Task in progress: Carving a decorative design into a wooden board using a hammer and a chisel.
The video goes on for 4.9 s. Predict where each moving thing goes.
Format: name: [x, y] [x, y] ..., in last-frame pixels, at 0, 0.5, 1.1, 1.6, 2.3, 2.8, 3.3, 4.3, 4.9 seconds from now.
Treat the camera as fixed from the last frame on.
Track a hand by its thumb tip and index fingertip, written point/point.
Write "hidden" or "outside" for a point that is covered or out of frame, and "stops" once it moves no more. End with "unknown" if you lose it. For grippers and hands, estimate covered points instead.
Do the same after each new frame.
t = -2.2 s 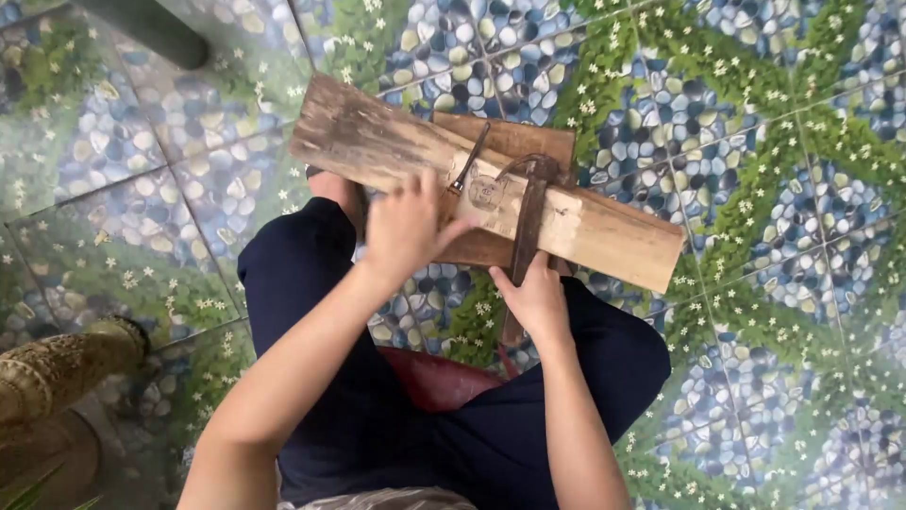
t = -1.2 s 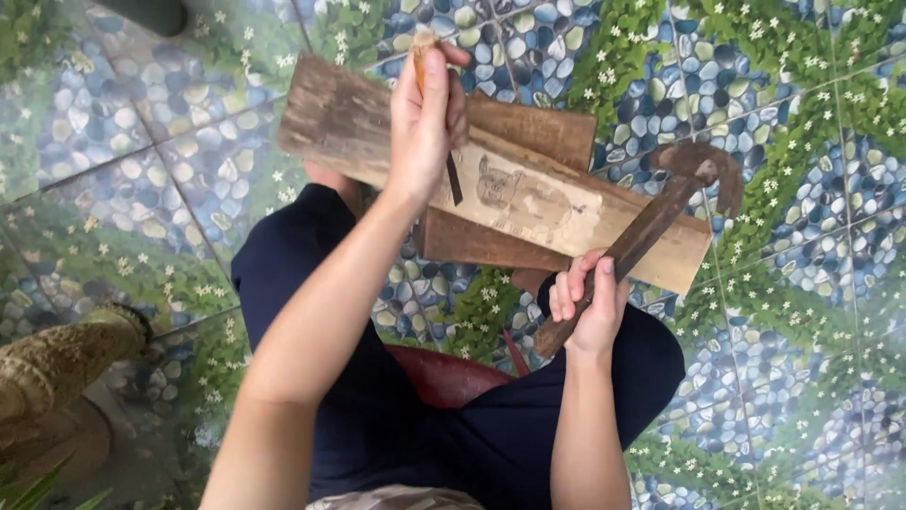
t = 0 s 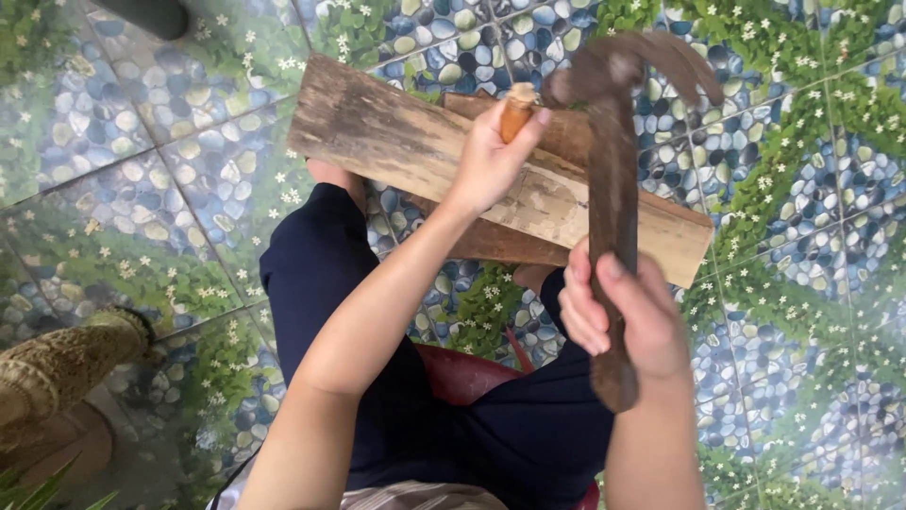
claw hammer with dark handle: [613, 205] [623, 187] [613, 164] [651, 151] [603, 175] [749, 264] [713, 295] [707, 286] [702, 283]
chisel with orange wooden handle: [504, 149] [507, 152] [512, 145] [509, 149] [512, 151] [432, 143] [538, 182] [446, 197] [426, 180]
long wooden board with animal design: [498, 180] [498, 180] [498, 180] [498, 180] [498, 180] [498, 180] [498, 180] [488, 183] [486, 196]
left hand: [546, 116]/[526, 140] [550, 120]/[523, 142] [555, 111]/[528, 132] [554, 112]/[541, 131] [557, 116]/[541, 133] [409, 65]/[423, 110] [599, 200]/[561, 178] [475, 190]/[512, 149] [493, 214]/[480, 163]
right hand: [599, 264]/[575, 290] [626, 236]/[580, 275] [616, 171]/[571, 222] [666, 158]/[602, 203] [623, 179]/[580, 216] [739, 310]/[678, 293] [721, 318]/[670, 306] [680, 308]/[658, 300] [678, 306]/[655, 297]

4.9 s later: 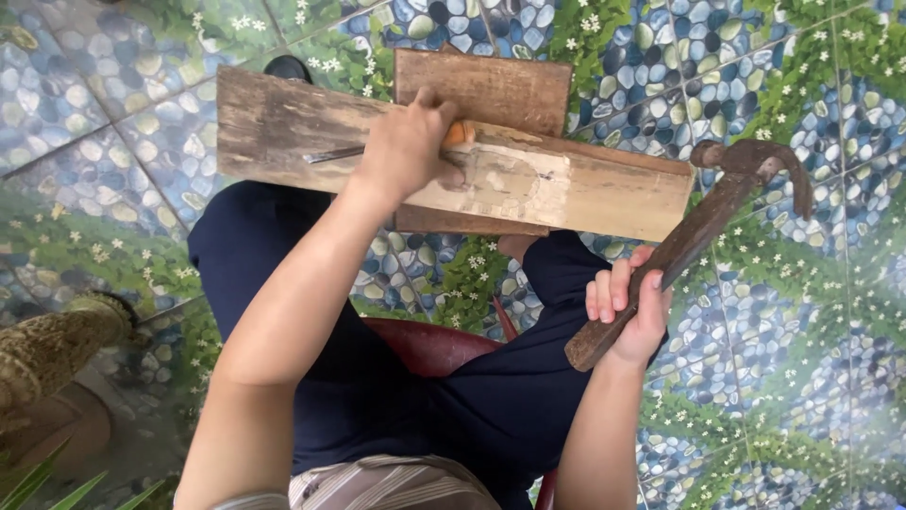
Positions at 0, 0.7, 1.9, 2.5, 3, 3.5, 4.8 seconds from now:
claw hammer with dark handle: [679, 248] [677, 248] [672, 241] [663, 239] [667, 239] [665, 238] [527, 288]
chisel with orange wooden handle: [389, 146] [432, 103] [486, 194] [392, 109] [372, 104] [383, 108] [471, 155]
left hand: [463, 181]/[447, 124] [503, 87]/[460, 104] [550, 188]/[518, 206] [432, 60]/[414, 108] [383, 40]/[378, 91] [398, 48]/[391, 97] [515, 124]/[506, 155]
right hand: [653, 273]/[630, 264] [668, 279]/[632, 268] [665, 270]/[629, 260] [648, 268]/[613, 258] [653, 270]/[618, 259] [650, 268]/[617, 259] [479, 337]/[483, 335]

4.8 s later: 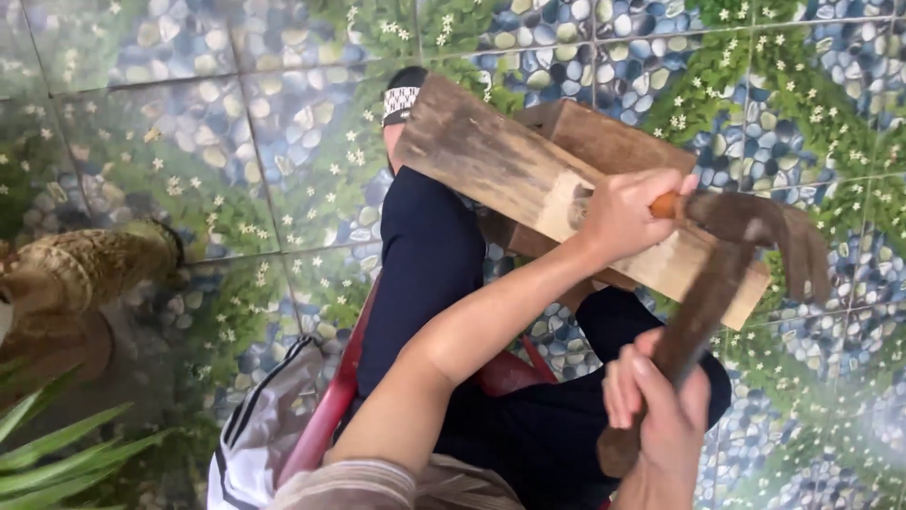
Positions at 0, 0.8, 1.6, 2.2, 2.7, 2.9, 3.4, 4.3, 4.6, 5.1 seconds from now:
claw hammer with dark handle: [694, 326] [728, 331] [759, 398] [701, 369] [774, 393] [784, 398] [762, 297] [736, 285] [708, 376] [756, 441]
chisel with orange wooden handle: [633, 203] [628, 203] [636, 219] [633, 221] [631, 217] [632, 216] [627, 223] [622, 239] [619, 231] [612, 229]
left hand: [687, 189]/[668, 211] [660, 197]/[660, 212] [690, 213]/[664, 230] [686, 218]/[668, 233] [687, 208]/[661, 227] [684, 209]/[668, 227] [676, 242]/[664, 234] [663, 263]/[651, 250] [663, 243]/[646, 251] [653, 245]/[650, 246]
right hand: [634, 357]/[633, 357] [651, 365]/[643, 364] [741, 438]/[675, 416] [706, 384]/[658, 395] [744, 427]/[686, 412] [771, 444]/[696, 416] [769, 310]/[728, 307] [739, 297]/[705, 296] [723, 415]/[665, 411] [762, 475]/[706, 447]

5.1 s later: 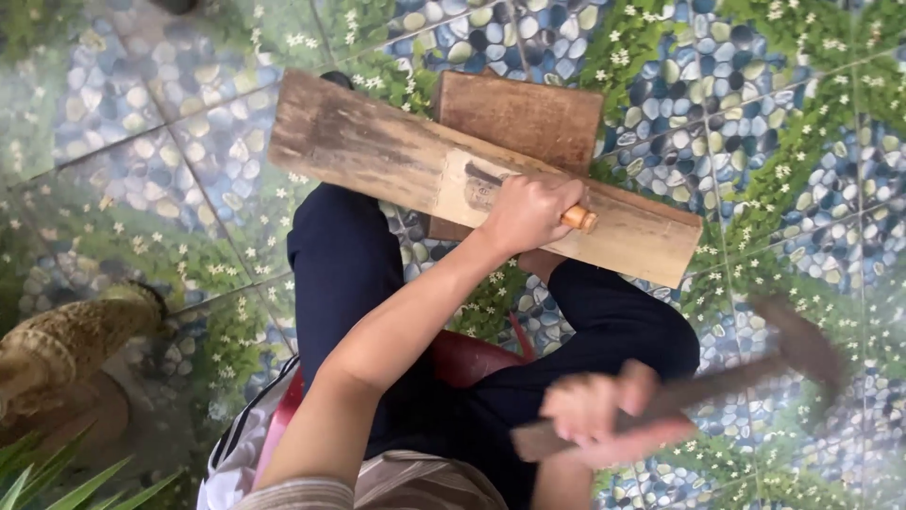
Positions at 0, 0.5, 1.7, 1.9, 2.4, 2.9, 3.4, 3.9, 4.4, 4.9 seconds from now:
claw hammer with dark handle: [679, 397] [615, 343] [657, 359] [628, 361] [640, 343] [680, 352] [603, 326] [638, 191] [660, 190] [657, 190]
chisel with orange wooden handle: [531, 197] [528, 190] [518, 187] [520, 185] [520, 183] [520, 181] [519, 179] [514, 176] [406, 103] [514, 203]
left hand: [576, 205]/[571, 207] [590, 198]/[561, 206] [557, 192]/[550, 199] [560, 190]/[553, 198] [571, 191]/[558, 192] [568, 180]/[552, 190] [552, 182]/[550, 189] [571, 193]/[550, 188] [426, 44]/[428, 75] [572, 234]/[552, 228]
right hand: [692, 431]/[627, 412] [635, 368]/[582, 379] [683, 380]/[625, 375] [649, 376]/[600, 372] [668, 359]/[615, 363] [681, 387]/[615, 379] [615, 346]/[561, 364] [647, 193]/[610, 203] [640, 201]/[609, 206] [643, 203]/[612, 206]

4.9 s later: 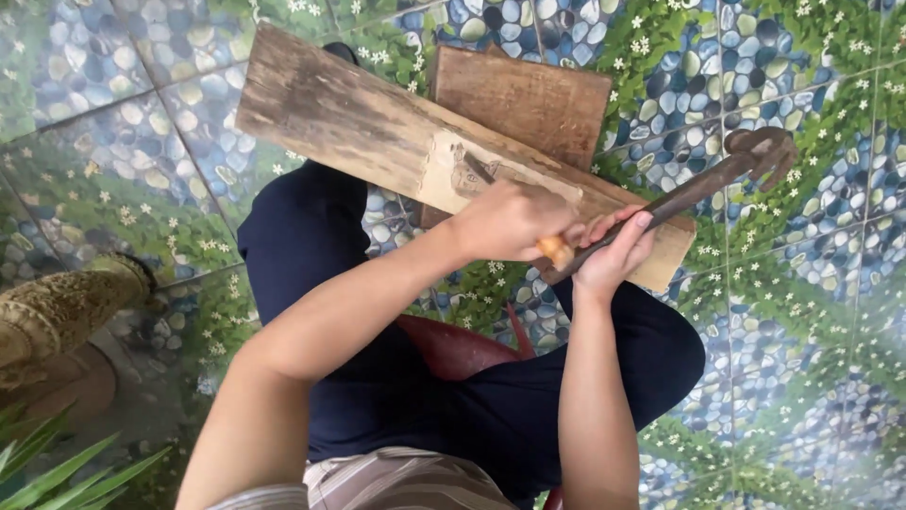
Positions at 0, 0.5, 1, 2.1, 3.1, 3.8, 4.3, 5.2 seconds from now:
claw hammer with dark handle: [665, 207] [667, 213] [666, 227] [569, 376] [694, 440] [649, 389] [650, 289] [645, 217]
chisel with orange wooden handle: [518, 211] [518, 200] [516, 197] [509, 188] [506, 180] [501, 179] [502, 170] [373, 71]
left hand: [576, 248]/[555, 240] [572, 235]/[550, 222] [560, 227]/[546, 216] [546, 213]/[540, 199] [541, 199]/[541, 189] [533, 195]/[533, 192] [548, 203]/[537, 186] [449, 66]/[434, 50]
right hand: [651, 219]/[618, 218] [653, 224]/[621, 219] [661, 238]/[620, 233] [592, 387]/[548, 393] [702, 475]/[642, 445] [667, 412]/[615, 410] [653, 299]/[607, 295] [615, 214]/[580, 233]

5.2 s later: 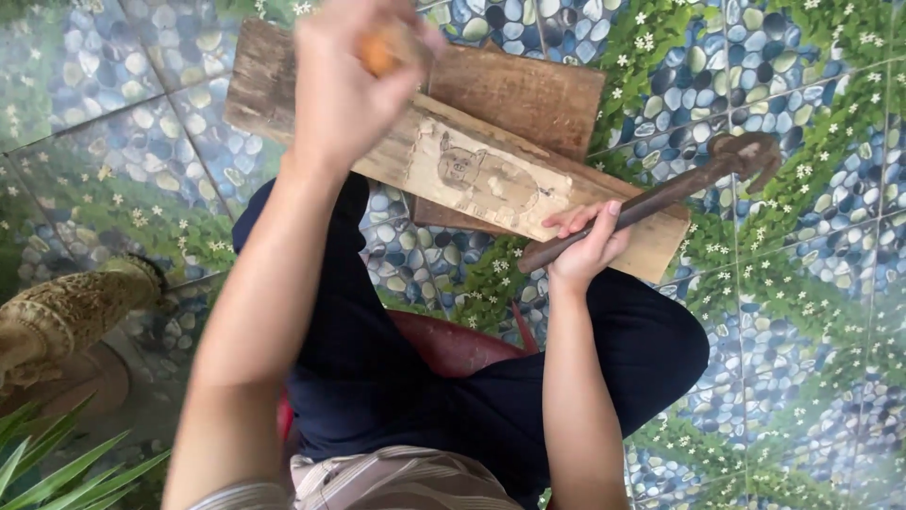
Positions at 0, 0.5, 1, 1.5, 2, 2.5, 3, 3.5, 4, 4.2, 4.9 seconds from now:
chisel with orange wooden handle: [365, 68] [354, 121] [351, 99] [360, 122] [369, 124] [383, 137] [379, 133] [367, 135] [369, 129] [364, 124] [369, 103]
left hand: [441, 60]/[425, 44] [433, 136]/[399, 104] [405, 106]/[400, 90] [408, 134]/[413, 109] [437, 138]/[421, 102] [427, 124]/[418, 100] [439, 128]/[424, 89] [409, 128]/[405, 127] [397, 135]/[434, 107] [391, 127]/[417, 121] [395, 111]/[411, 101]

